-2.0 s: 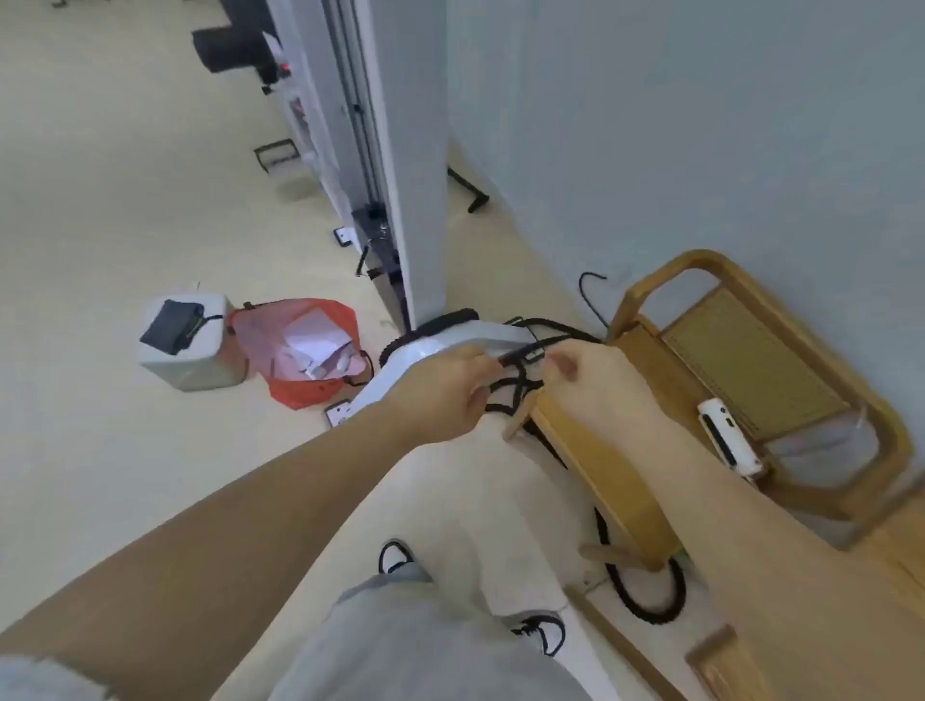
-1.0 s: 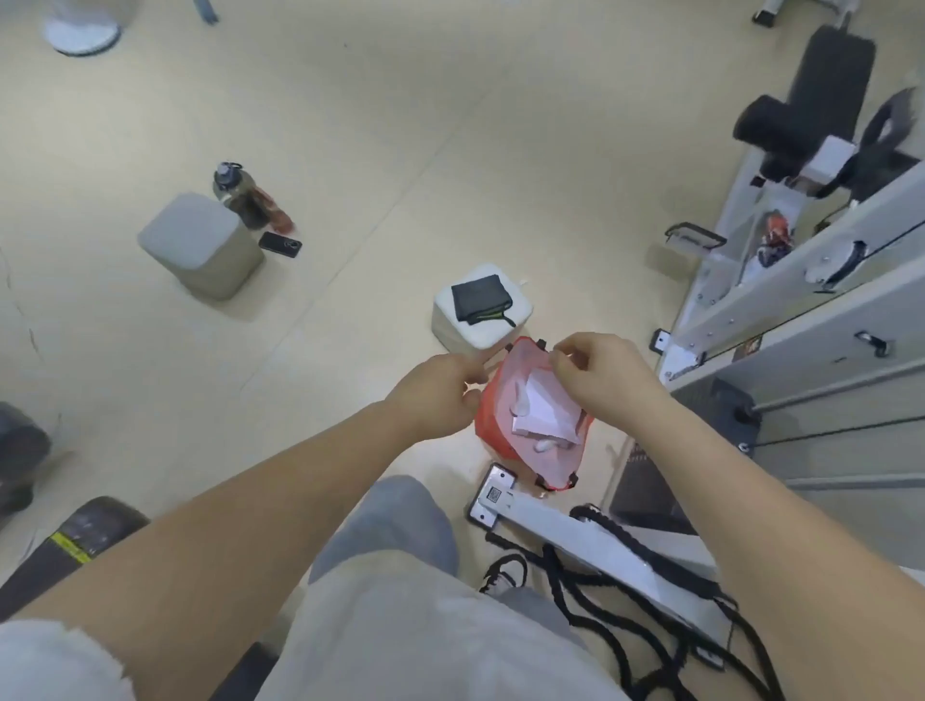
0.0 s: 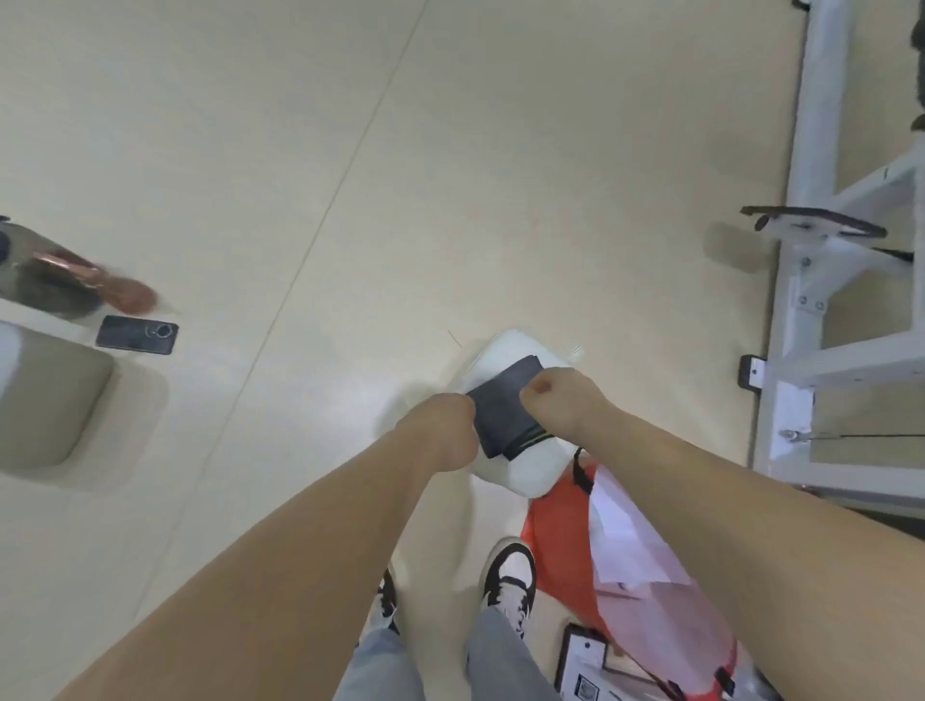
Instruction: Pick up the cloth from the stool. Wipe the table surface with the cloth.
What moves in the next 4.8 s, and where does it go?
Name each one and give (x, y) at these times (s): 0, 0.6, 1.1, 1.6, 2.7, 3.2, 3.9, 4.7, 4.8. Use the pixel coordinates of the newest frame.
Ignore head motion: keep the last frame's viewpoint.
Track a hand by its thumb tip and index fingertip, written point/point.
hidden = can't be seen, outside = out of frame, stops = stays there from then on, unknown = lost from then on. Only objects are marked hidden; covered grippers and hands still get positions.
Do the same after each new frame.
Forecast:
dark gray and green cloth: (509, 408) (525, 403) (684, 491) hidden hidden hidden hidden hidden hidden
left hand: (466, 430)/(467, 416) (506, 414)/(502, 424) (833, 582)/(905, 597) unknown
right hand: (534, 393)/(547, 405) (551, 404)/(553, 417) (755, 429)/(735, 496) unknown

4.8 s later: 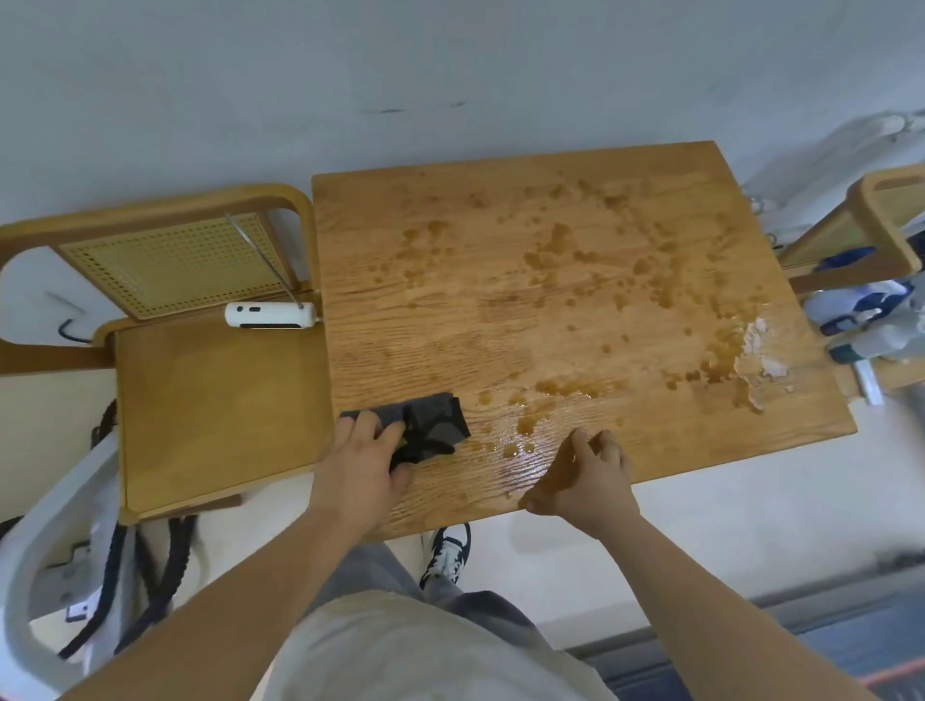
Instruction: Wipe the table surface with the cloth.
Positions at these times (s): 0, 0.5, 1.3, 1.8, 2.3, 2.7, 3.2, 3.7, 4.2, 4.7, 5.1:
dark gray and green cloth: (410, 428) (409, 424) (423, 424) (378, 423) (426, 438) (475, 398) (481, 394) (478, 455) (439, 463) (494, 453) (580, 432)
left hand: (401, 466)/(393, 426) (407, 456)/(401, 397) (409, 453)/(430, 396) (374, 465)/(375, 406) (430, 498)/(444, 460) (470, 419)/(498, 376) (479, 429)/(515, 376) (460, 492)/(508, 446) (425, 503)/(470, 463) (466, 483)/(525, 451) (562, 467)/(612, 436)
right hand: (525, 498)/(579, 427) (542, 493)/(577, 424) (544, 496)/(574, 433) (544, 493)/(578, 433) (547, 490)/(587, 429) (561, 484)/(589, 428) (583, 489)/(592, 431) (567, 488)/(587, 432) (564, 487)/(591, 427) (599, 474)/(643, 429) (608, 475)/(649, 425)

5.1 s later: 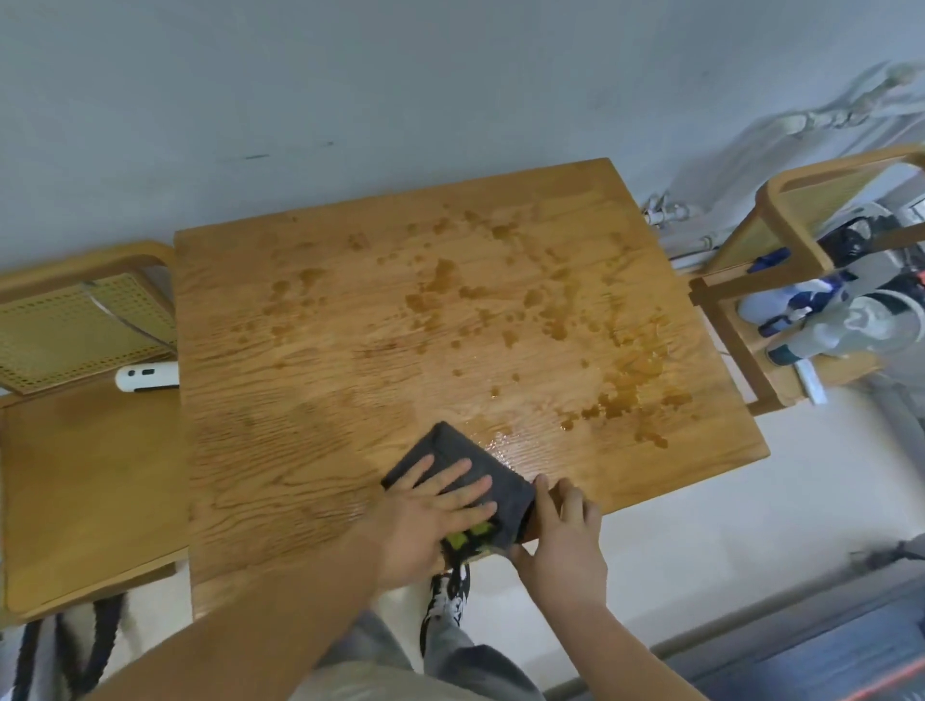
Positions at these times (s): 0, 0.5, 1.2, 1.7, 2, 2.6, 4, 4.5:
dark gray and green cloth: (461, 490) (487, 407) (469, 503) (351, 526) (366, 517) (270, 429) (231, 446) (247, 319)
left hand: (443, 532)/(493, 492) (457, 432)/(508, 399) (453, 551)/(501, 496) (364, 578)/(377, 502) (304, 563)/(324, 506) (172, 495)/(185, 432) (141, 376)/(166, 325) (166, 328)/(189, 277)
right hand: (496, 535)/(541, 471) (492, 526)/(541, 471) (532, 542)/(539, 483) (429, 520)/(421, 488) (359, 571)/(362, 500) (241, 475)/(284, 405) (180, 509)/(204, 477) (219, 352)/(226, 319)

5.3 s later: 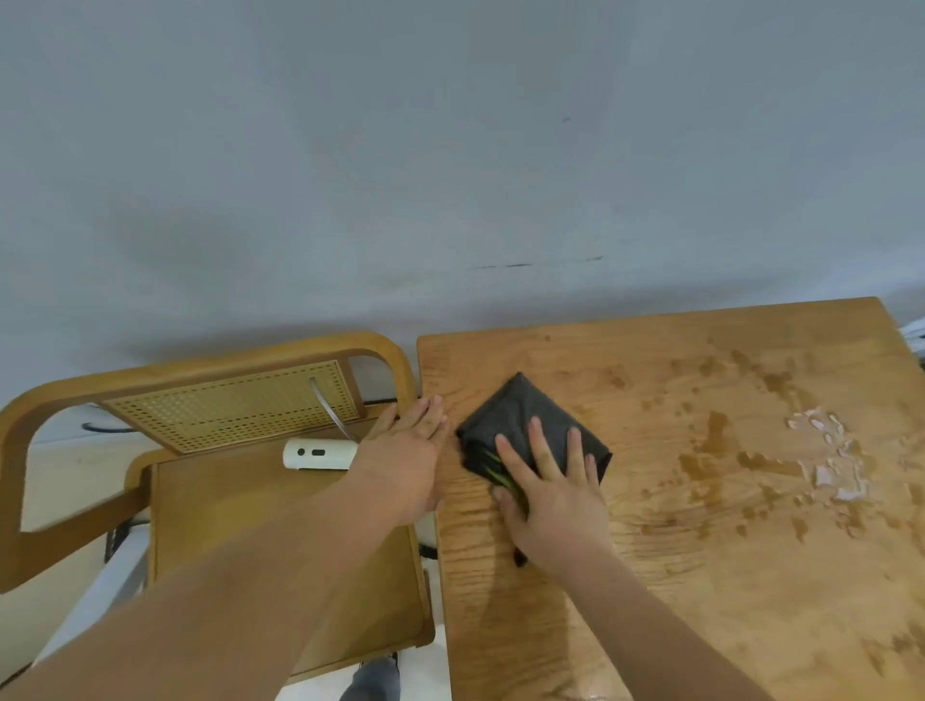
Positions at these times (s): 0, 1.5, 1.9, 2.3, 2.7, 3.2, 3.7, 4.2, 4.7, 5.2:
dark gray and green cloth: (530, 441) (524, 468) (534, 407) (544, 564) (573, 437) (543, 494) (552, 337) (558, 458) (568, 407) (553, 497)
left hand: (449, 489)/(448, 405) (463, 497)/(447, 402) (456, 506)/(443, 405) (473, 527)/(475, 432) (475, 554)/(476, 442) (441, 544)/(473, 436) (438, 526)/(473, 439) (476, 561)/(475, 435) (474, 567)/(472, 442) (474, 557)/(474, 435)
right hand: (497, 487)/(502, 436) (500, 528)/(500, 478) (498, 444)/(506, 400) (524, 632)/(520, 570) (536, 468)/(545, 422) (524, 549)/(517, 494) (528, 363)/(524, 323) (546, 514)/(534, 464) (536, 452)/(542, 404) (543, 554)/(530, 500)

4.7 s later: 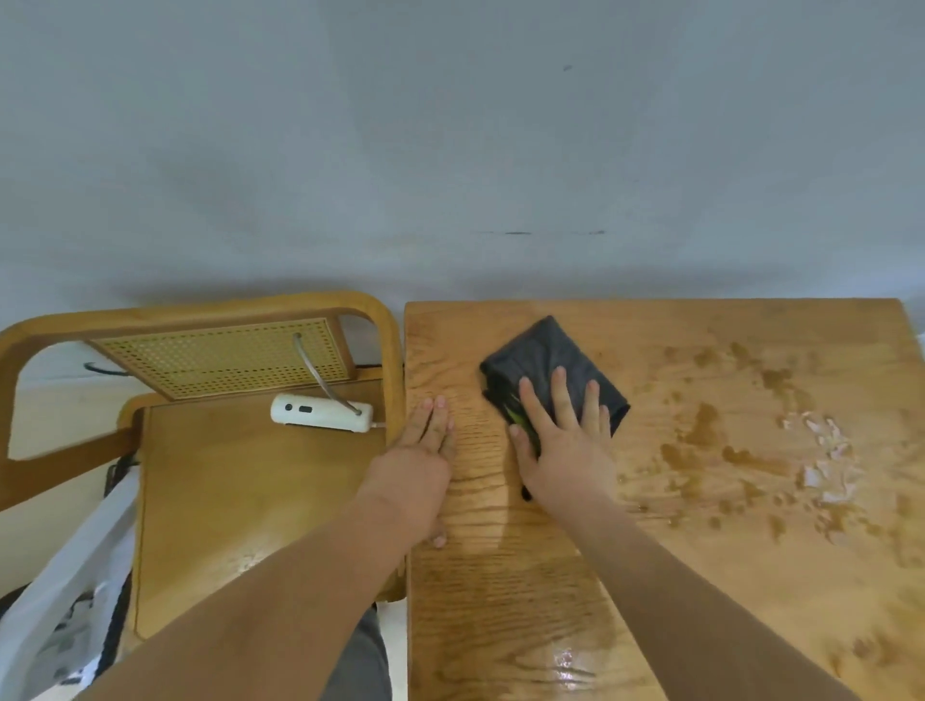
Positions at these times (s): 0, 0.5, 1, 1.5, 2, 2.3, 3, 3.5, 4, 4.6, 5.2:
dark gray and green cloth: (554, 384) (529, 473) (573, 602) (616, 547) (610, 613) (606, 487) (679, 573) (681, 585) (676, 443) (661, 466) (772, 629)
left hand: (442, 533)/(452, 411) (443, 524)/(455, 405) (505, 631)/(513, 545) (531, 686)/(532, 571) (532, 676)/(530, 566) (526, 682)/(528, 571) (612, 642)/(558, 527) (607, 645)/(552, 528) (606, 642)/(552, 528) (604, 640)/(550, 527) (655, 670)/(642, 568)
right hand: (516, 427)/(528, 380) (512, 528)/(505, 474) (554, 681)/(535, 619) (602, 592)/(585, 540) (590, 684)/(576, 619) (582, 537)/(572, 485) (680, 632)/(649, 575) (665, 668)/(646, 594) (647, 487)/(641, 437) (636, 517)/(625, 464) (771, 694)/(742, 625)

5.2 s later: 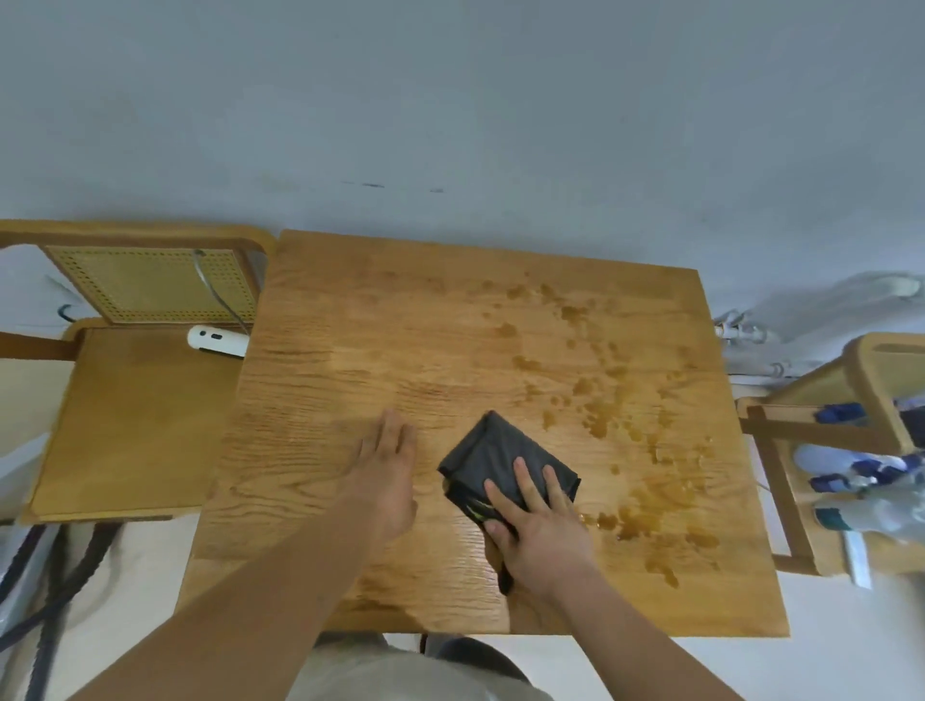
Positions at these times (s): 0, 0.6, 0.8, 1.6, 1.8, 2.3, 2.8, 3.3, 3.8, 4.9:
dark gray and green cloth: (507, 474) (495, 457) (481, 415) (481, 332) (481, 306) (489, 322) (498, 278) (541, 257) (464, 412) (511, 450)
left hand: (405, 495)/(406, 415) (393, 467)/(393, 404) (381, 432)/(390, 372) (423, 367)/(397, 304) (421, 364)/(398, 302) (421, 368)/(398, 304) (421, 368)/(399, 304) (424, 365)/(399, 303) (419, 362)/(398, 304) (484, 503)/(492, 448)
right hand: (490, 517)/(490, 476) (446, 481)/(461, 438) (440, 443)/(447, 405) (453, 373)/(449, 339) (461, 341)/(451, 312) (463, 365)/(459, 330) (480, 298)/(480, 277) (528, 272)/(531, 255) (465, 446)/(454, 422) (492, 507)/(483, 456)

